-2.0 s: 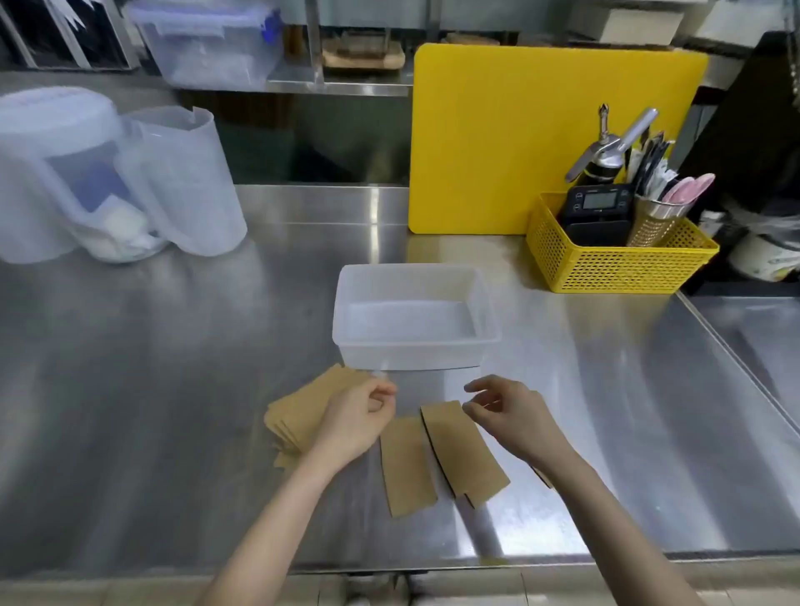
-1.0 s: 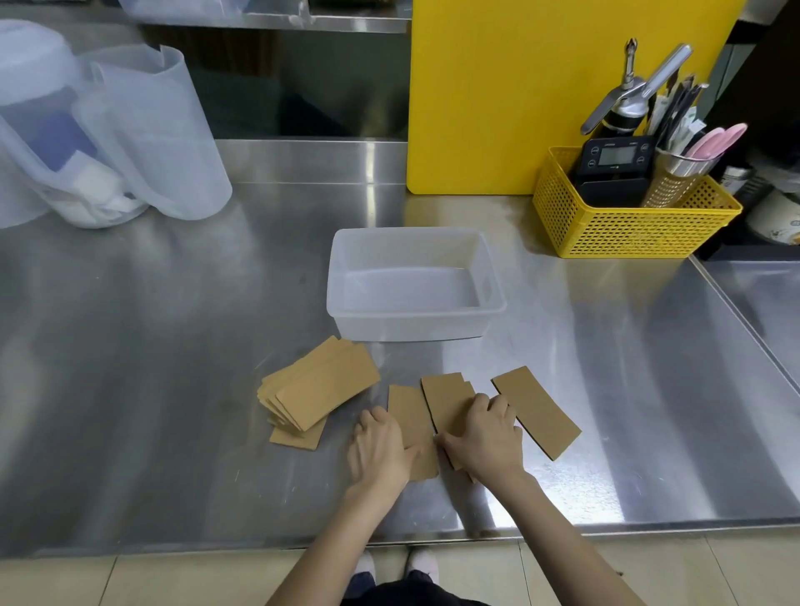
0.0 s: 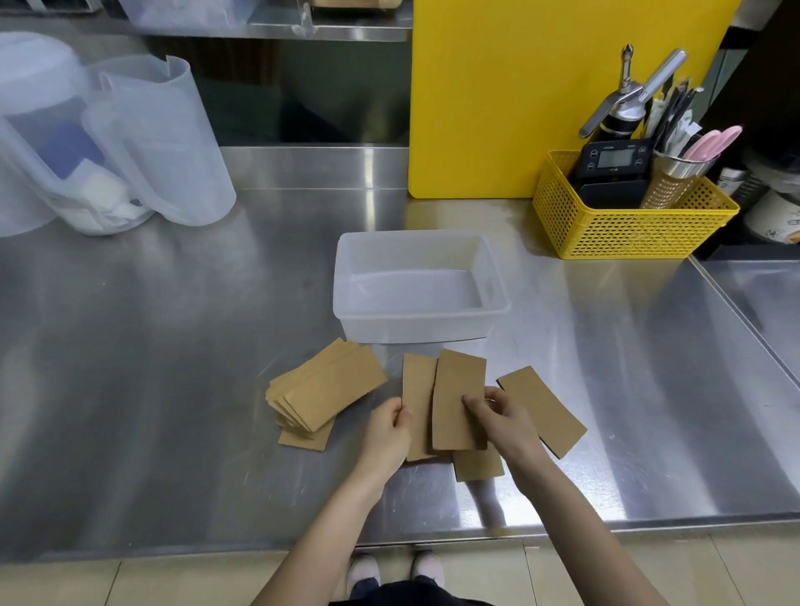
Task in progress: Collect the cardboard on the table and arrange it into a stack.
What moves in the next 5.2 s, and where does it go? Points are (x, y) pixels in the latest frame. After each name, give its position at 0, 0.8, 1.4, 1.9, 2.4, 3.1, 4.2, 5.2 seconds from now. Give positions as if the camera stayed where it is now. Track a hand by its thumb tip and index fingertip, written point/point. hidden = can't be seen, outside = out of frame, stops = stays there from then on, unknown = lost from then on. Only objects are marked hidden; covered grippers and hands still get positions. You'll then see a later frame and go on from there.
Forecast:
brown cardboard piece: (459, 400) (404, 396) (396, 403) (391, 395) hidden hidden hidden hidden
brown cardboard piece: (478, 457) (470, 431) (470, 402) (425, 397) (418, 393) (426, 391) hidden hidden
brown cardboard piece: (542, 411) (542, 411) (542, 411) (542, 411) (542, 411) (536, 409) (423, 393) (444, 402)
left hand: (407, 406)/(418, 419) (394, 392)/(407, 392) (387, 397)/(399, 397) (397, 386)/(408, 378) (409, 388)/(412, 375) (419, 390)/(424, 384) (407, 387)/(416, 377) (402, 406)/(400, 396)
right hand: (466, 392)/(459, 395) (459, 425)/(502, 413) (484, 390)/(488, 384) (436, 385)/(442, 394) (472, 385)/(476, 392) (521, 410)/(550, 396) (427, 376)/(443, 383) (479, 394)/(474, 379)

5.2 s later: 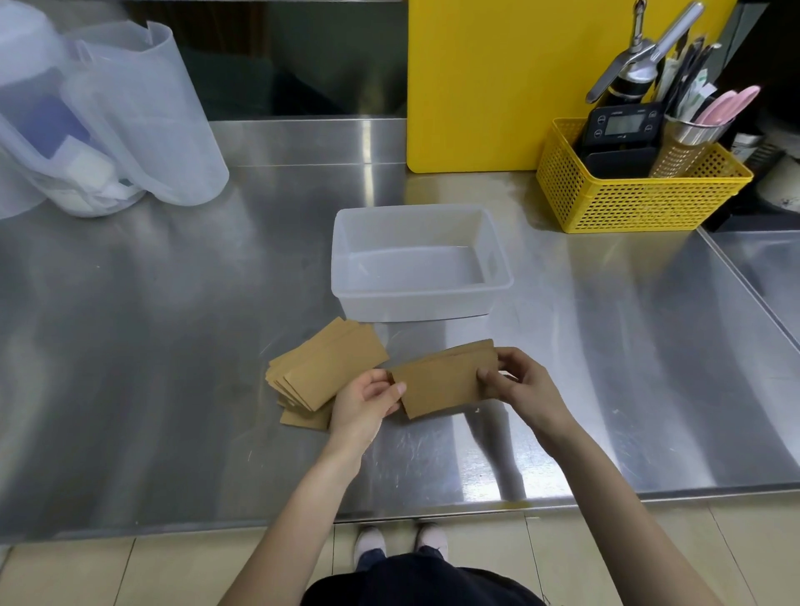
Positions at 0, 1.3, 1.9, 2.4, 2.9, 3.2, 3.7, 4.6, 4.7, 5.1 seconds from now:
brown cardboard piece: (445, 380) (442, 390) (436, 371) (352, 350) (324, 363) (323, 363) (315, 363) (325, 384) (325, 385) (329, 389)
left hand: (403, 384)/(401, 374) (399, 390)/(404, 366) (391, 378)/(386, 359) (311, 363)/(302, 352) (286, 378)/(273, 372) (289, 381)/(263, 380) (286, 391)/(284, 396) (330, 405)/(277, 388) stops
right hand: (481, 371)/(476, 356) (484, 390)/(472, 361) (473, 354)/(472, 331) (397, 318)/(394, 301) (362, 333)/(361, 324) (354, 337)/(358, 316) (335, 338)/(336, 319) (319, 365)/(336, 329) (317, 365)/(336, 329) (326, 371)/(340, 324)

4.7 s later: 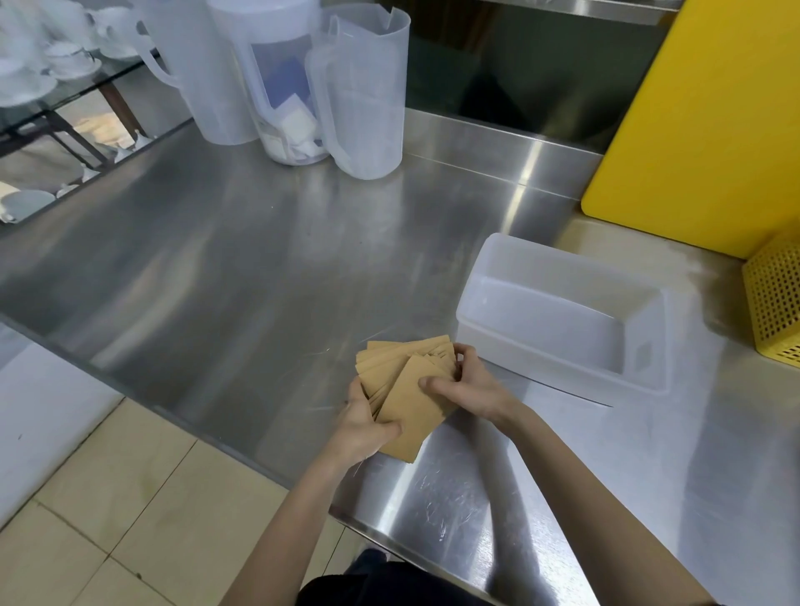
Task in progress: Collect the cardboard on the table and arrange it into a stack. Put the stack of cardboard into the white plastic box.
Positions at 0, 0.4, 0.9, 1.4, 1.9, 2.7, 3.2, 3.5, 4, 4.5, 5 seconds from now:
brown cardboard piece: (415, 407) (417, 413) (432, 418) (462, 410) hidden hidden hidden hidden hidden hidden hidden
stack of brown cardboard pieces: (406, 386) (411, 388) (428, 387) (470, 374) (522, 396) (500, 411) (496, 406) (496, 409) (499, 407) (510, 400) (506, 405)
left hand: (411, 426)/(366, 378) (410, 432)/(366, 374) (425, 439)/(379, 366) (444, 415)/(418, 319) (478, 412)/(480, 320) (472, 431)/(492, 347) (466, 423)/(490, 372) (467, 426)/(482, 346) (474, 427)/(496, 360) (472, 412)/(483, 343) (479, 423)/(482, 343)
right hand: (415, 383)/(442, 349) (419, 391)/(449, 349) (444, 402)/(466, 350) (475, 417)/(522, 356) (512, 440)/(595, 374) (501, 453)/(536, 380) (498, 445)/(528, 371) (498, 443)/(533, 370) (504, 443)/(537, 371) (519, 441)/(559, 377) (508, 443)/(560, 373)

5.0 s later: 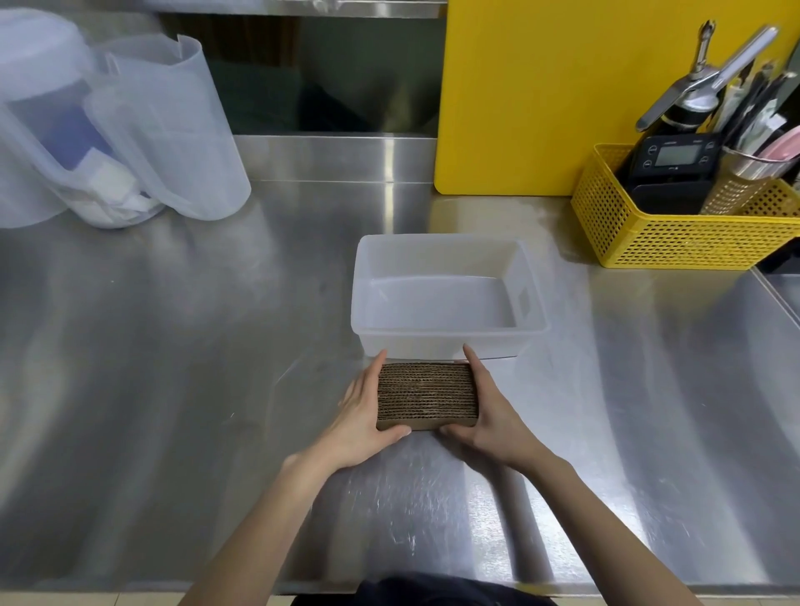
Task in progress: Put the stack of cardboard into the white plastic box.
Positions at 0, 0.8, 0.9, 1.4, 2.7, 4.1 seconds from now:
stack of brown cardboard pieces: (428, 395) (428, 392) (428, 391) (434, 397) (447, 292) (415, 296)
left hand: (410, 423)/(387, 346) (403, 420)/(399, 354) (402, 418)/(393, 348) (408, 421)/(399, 372) (419, 281)/(419, 282) (419, 270)/(414, 281)
right hand: (442, 429)/(464, 345) (458, 422)/(464, 354) (457, 423)/(463, 353) (464, 422)/(459, 368) (477, 293)/(473, 285) (415, 309)/(420, 329)

